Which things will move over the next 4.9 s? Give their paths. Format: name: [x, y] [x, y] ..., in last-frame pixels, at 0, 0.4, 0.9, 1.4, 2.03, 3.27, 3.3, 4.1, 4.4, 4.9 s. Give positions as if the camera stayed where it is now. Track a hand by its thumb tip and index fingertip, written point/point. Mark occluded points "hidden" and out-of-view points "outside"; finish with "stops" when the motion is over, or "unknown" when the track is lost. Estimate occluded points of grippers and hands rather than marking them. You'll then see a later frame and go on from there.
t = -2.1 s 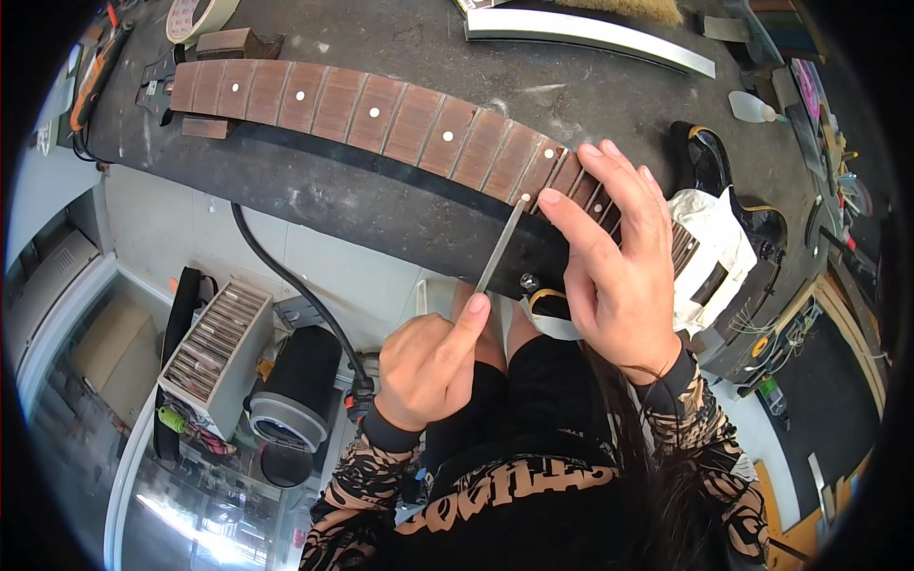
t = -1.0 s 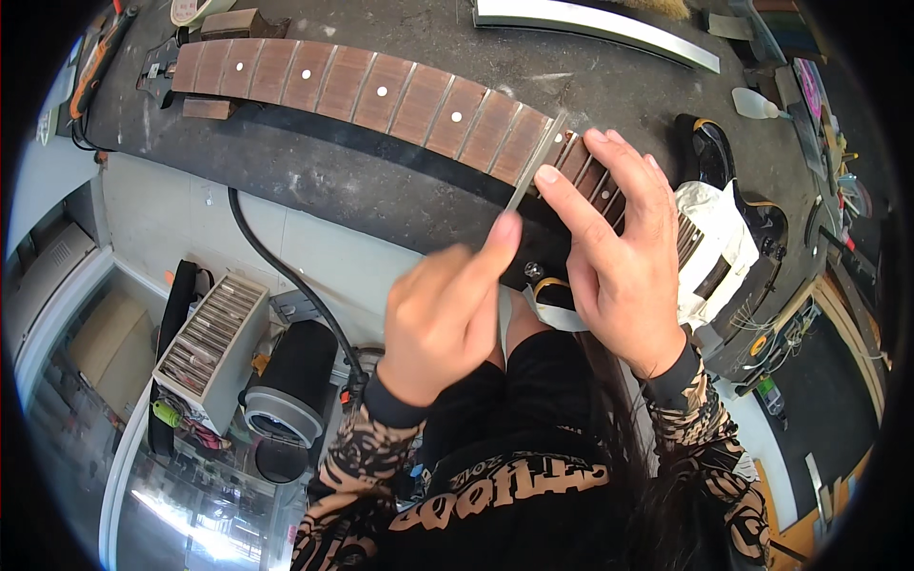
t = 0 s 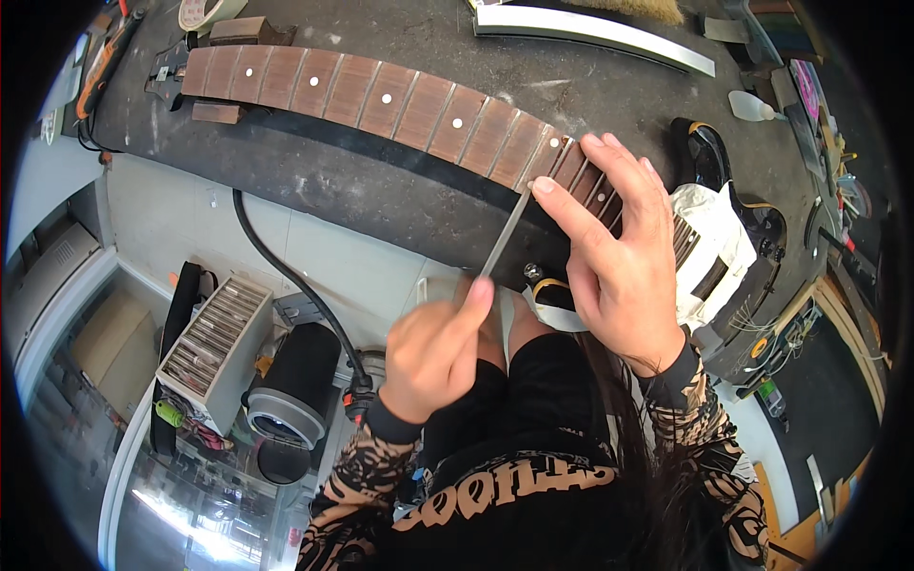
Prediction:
thin metal needle file: [501, 246] [403, 335] [337, 398] [356, 442] [249, 507] [258, 548] [252, 544] [175, 465] [162, 439] [151, 427]
wooden-handled wire brush: hidden outside outside outside outside outside outside outside outside [196, 349]
yellow-handled paintbrush: [631, 7] [631, 7] [631, 7] outside outside stops
left hand: [465, 311]/[484, 280] [404, 377]/[390, 341] [358, 425]/[359, 413] [382, 456]/[383, 453] [276, 517]/[306, 522] [271, 548]/[272, 544] [266, 545]/[268, 542] [207, 496]/[207, 489] [193, 473]/[200, 468] [179, 457]/[187, 460]
right hand: [587, 238]/[541, 183] [557, 268]/[519, 243] [609, 94]/[621, 98] outside [477, 280]/[456, 246] [243, 569]/[260, 557] outside/[251, 561] outside outside [239, 341]/[288, 348]

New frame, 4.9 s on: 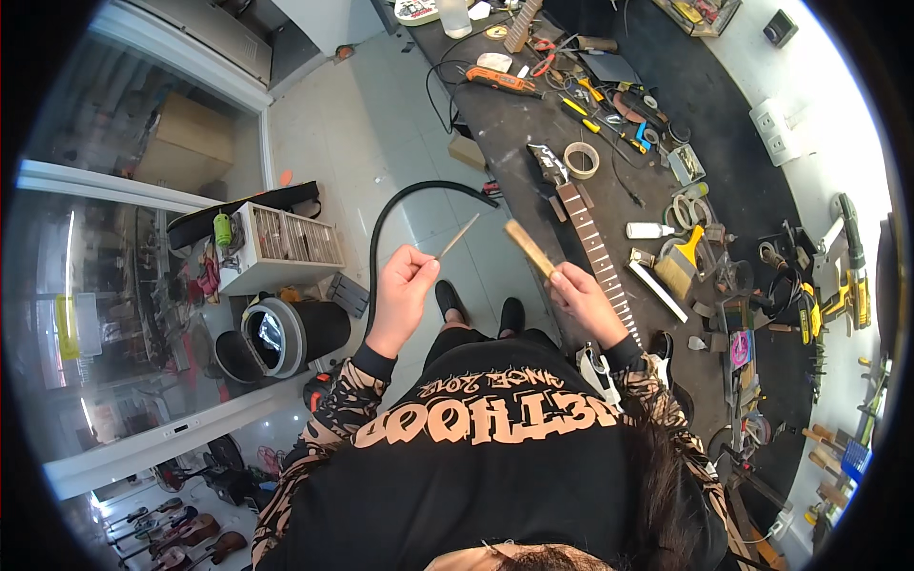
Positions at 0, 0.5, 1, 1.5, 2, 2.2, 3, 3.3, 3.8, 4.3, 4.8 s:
thin metal needle file: [453, 241] [459, 261] [486, 251] [467, 238] [437, 236] [472, 271] [379, 247] [420, 252] [440, 250] [455, 250] [469, 251]
wooden-handled wire brush: [541, 260] [519, 261] [490, 268] [482, 275] [499, 273] [480, 263] [613, 231] [629, 212] [638, 201] stops
yellow-handled paintbrush: [681, 260] [681, 260] [681, 260] [681, 260] [681, 260] [681, 260] [681, 260] [681, 260] [680, 258] [689, 265] [644, 317]
left hand: [434, 263]/[432, 268] [447, 272]/[443, 279] [455, 269]/[452, 276] [442, 261]/[439, 268] [423, 261]/[419, 269] [442, 282]/[437, 287] [370, 252]/[379, 260] [404, 271]/[415, 278] [423, 268]/[433, 280] unknown
right hand: [551, 273]/[547, 288] [534, 277]/[530, 292] [508, 282]/[509, 291] [497, 287]/[497, 295] [513, 287]/[514, 295] [497, 283]/[497, 292] [607, 251]/[611, 247] [641, 230]/[642, 213] [663, 269]/[690, 265] [679, 268]/[699, 276] [636, 331]/[647, 319]

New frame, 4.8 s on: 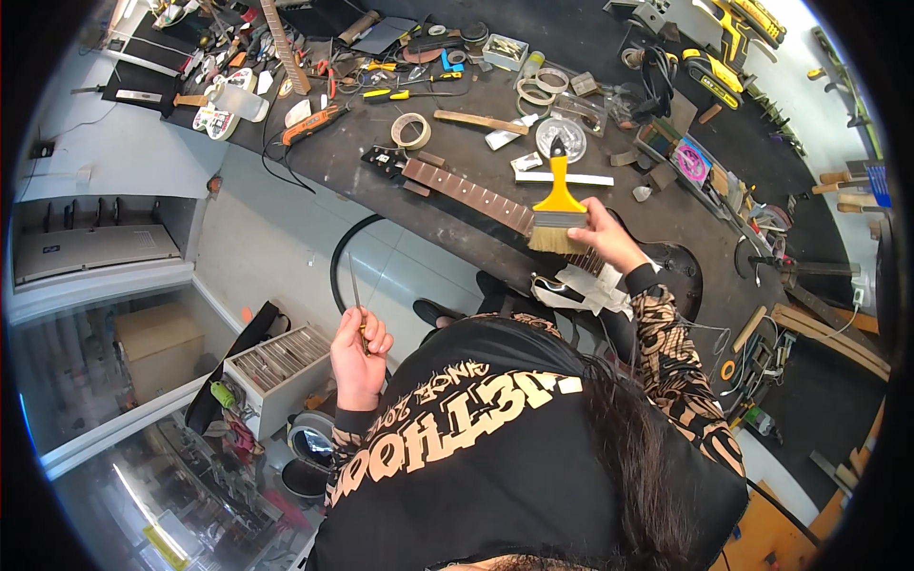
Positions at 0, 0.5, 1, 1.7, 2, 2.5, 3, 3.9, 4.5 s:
thin metal needle file: [356, 290] [362, 284] [361, 286] [360, 288] [366, 282] [391, 282] [353, 298] [534, 274] [534, 227]
yellow-handled paintbrush: [558, 216] [559, 226] [583, 204] [563, 135] [566, 137] [553, 138] [553, 138] [553, 138] hidden
right hand: [570, 230]/[574, 211] [567, 243]/[581, 230] [579, 227]/[597, 218] [570, 145]/[581, 138] [583, 152]/[596, 133] [396, 287]/[391, 277] [449, 232]/[461, 252] [532, 279]/[532, 285] [554, 263]/[545, 245]

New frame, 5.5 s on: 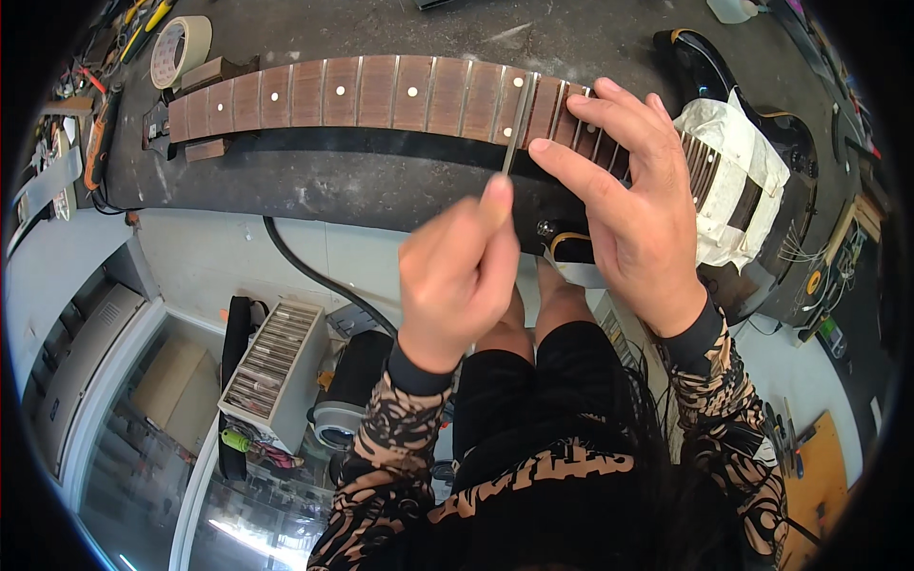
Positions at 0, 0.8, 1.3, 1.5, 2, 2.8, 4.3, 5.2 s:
thin metal needle file: [514, 140] [516, 143] [525, 130] [503, 204] [510, 180] [496, 217] [515, 151] [530, 97]
left hand: [493, 211]/[510, 176] [490, 223]/[503, 191] [502, 213]/[512, 169] [480, 260]/[490, 240] [489, 239]/[499, 223] [477, 267]/[488, 251] [495, 224]/[505, 192] [506, 196]/[514, 149]

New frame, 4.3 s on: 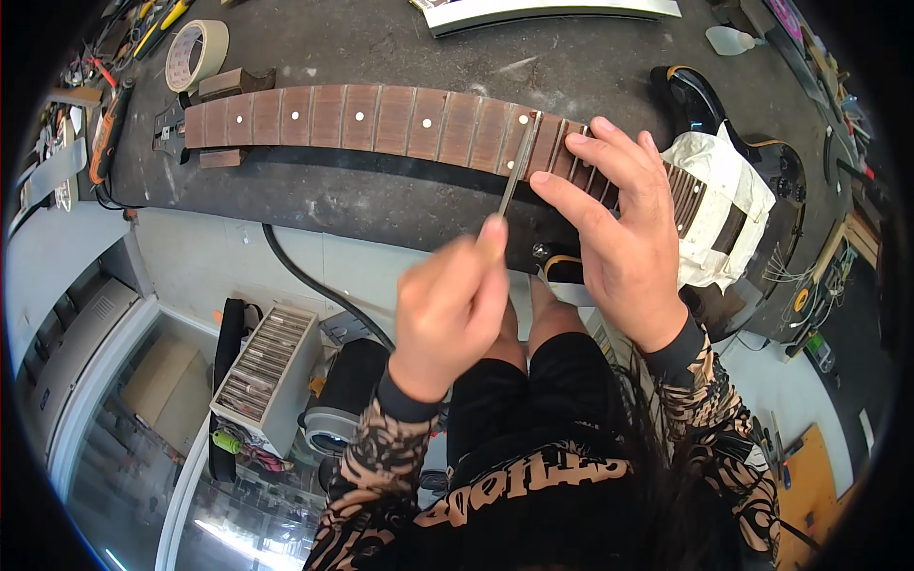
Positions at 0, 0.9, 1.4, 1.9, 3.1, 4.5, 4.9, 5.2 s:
thin metal needle file: [513, 180] [528, 129] [510, 186] [527, 121] [515, 163] [532, 124] [534, 122] [512, 187]
left hand: [491, 246]/[502, 219] [502, 221]/[512, 178] [491, 247]/[503, 212] [504, 208]/[514, 185] [495, 233]/[505, 207] [502, 219]/[515, 199] [504, 218]/[517, 175] [486, 254]/[502, 232]
right hand: [582, 211]/[545, 178] [581, 211]/[543, 184] [582, 212]/[541, 183] [578, 208]/[531, 166] [585, 212]/[530, 161] [587, 208]/[542, 167] stops

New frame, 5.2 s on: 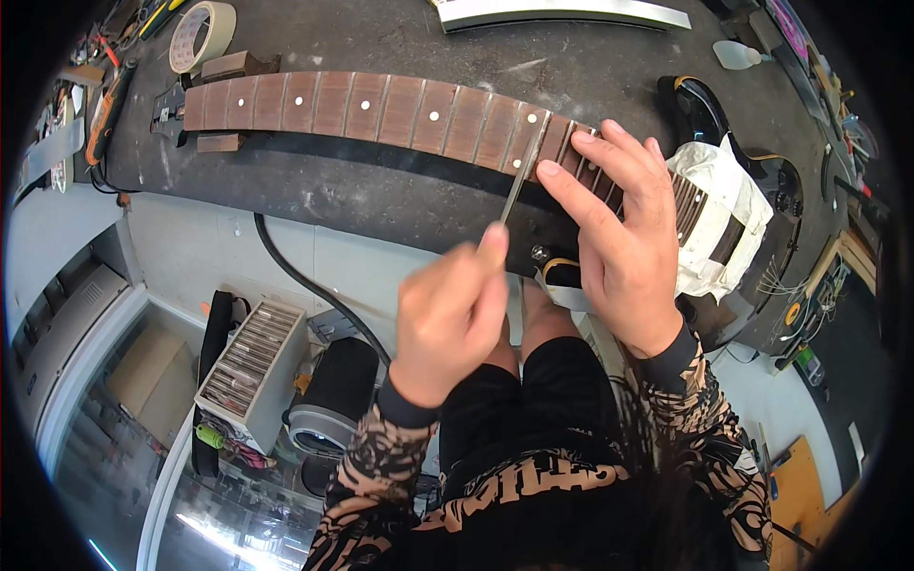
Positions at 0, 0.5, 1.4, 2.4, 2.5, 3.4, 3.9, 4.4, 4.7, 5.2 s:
thin metal needle file: [516, 187] [532, 152] [568, 198] [547, 135] [536, 172] [519, 245] [536, 183] [534, 184] [520, 229] [530, 195]
left hand: [486, 253]/[504, 231] [505, 231]/[520, 187] [524, 268]/[540, 228] [519, 228]/[535, 174] [510, 258]/[525, 212] [488, 297]/[509, 275] [511, 261]/[525, 216] [511, 263]/[523, 221] [494, 301]/[510, 260] [504, 269]/[519, 225]
right hand: [584, 210]/[544, 169] [590, 208]/[550, 166] [597, 193]/[603, 180] [606, 218]/[548, 176] [609, 217]/[551, 172] [614, 217]/[551, 173] [615, 220]/[553, 172] [613, 219]/[551, 172] [609, 217]/[551, 172] [592, 213]/[549, 174]

